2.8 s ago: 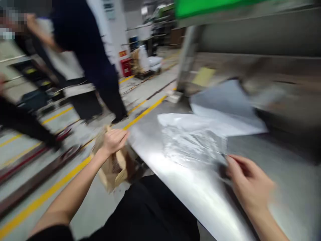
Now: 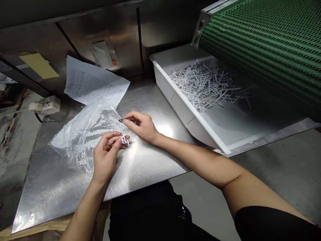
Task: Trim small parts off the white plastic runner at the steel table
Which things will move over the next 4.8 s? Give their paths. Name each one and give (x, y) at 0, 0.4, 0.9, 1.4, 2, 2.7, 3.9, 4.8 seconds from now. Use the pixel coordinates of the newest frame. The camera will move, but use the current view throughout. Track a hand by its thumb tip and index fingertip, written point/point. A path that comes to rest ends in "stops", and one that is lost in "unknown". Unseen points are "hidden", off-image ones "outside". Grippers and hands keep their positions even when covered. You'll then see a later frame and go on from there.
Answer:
white plastic runner: (124, 139) (115, 140) (116, 139) (120, 139) (121, 138) (121, 138) (122, 141) (121, 143)
small metal cutter: (122, 121) (120, 122) (116, 129) (119, 126) (118, 128) (117, 129) (118, 136) (114, 139)
left hand: (122, 137)/(119, 134) (112, 135)/(112, 134) (114, 136)/(114, 136) (117, 137)/(115, 136) (118, 140)/(118, 137) (118, 142)/(119, 137) (119, 145)/(122, 144) (117, 146)/(120, 148)
right hand: (124, 120)/(124, 121) (123, 122)/(122, 122) (121, 129)/(119, 128) (122, 126)/(120, 125) (121, 128)/(119, 127) (120, 128)/(119, 127) (118, 135)/(120, 136) (115, 139)/(115, 137)

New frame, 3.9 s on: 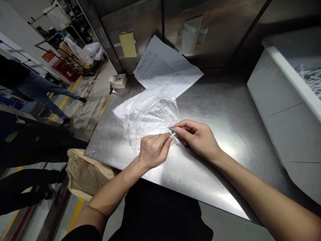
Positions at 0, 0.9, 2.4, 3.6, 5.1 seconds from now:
white plastic runner: (174, 136) (172, 137) (170, 138) (161, 130) (159, 130)
small metal cutter: (172, 129) (170, 131) (171, 133) (180, 118) (172, 130)
left hand: (170, 138)/(172, 138) (168, 138)/(168, 141) (166, 136)/(170, 140) (160, 133)/(165, 138) (160, 132)/(161, 140)
right hand: (173, 128)/(172, 129) (173, 131)/(171, 129) (174, 135)/(171, 132) (182, 120)/(181, 118) (176, 132)/(173, 131)

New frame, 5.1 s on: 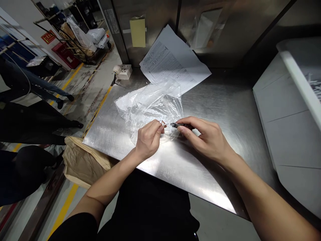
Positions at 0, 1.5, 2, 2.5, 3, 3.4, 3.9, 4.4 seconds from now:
white plastic runner: (162, 124) (166, 128) (175, 134) (176, 133) (175, 134) (175, 134) (176, 134) (161, 123)
left hand: (163, 126)/(163, 134) (165, 128)/(166, 132) (170, 134)/(168, 139) (170, 135)/(169, 141) (169, 134)/(170, 137) (168, 134)/(168, 140) (173, 136)/(173, 134) (162, 126)/(163, 133)

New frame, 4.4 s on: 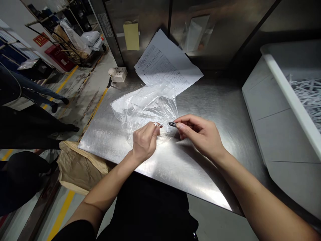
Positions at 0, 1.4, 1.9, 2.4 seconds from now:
small metal cutter: (173, 124) (171, 127) (170, 129) (169, 129)
right hand: (176, 124)/(174, 124) (175, 126)/(172, 127) (173, 129)/(171, 129) (172, 129)/(170, 130)

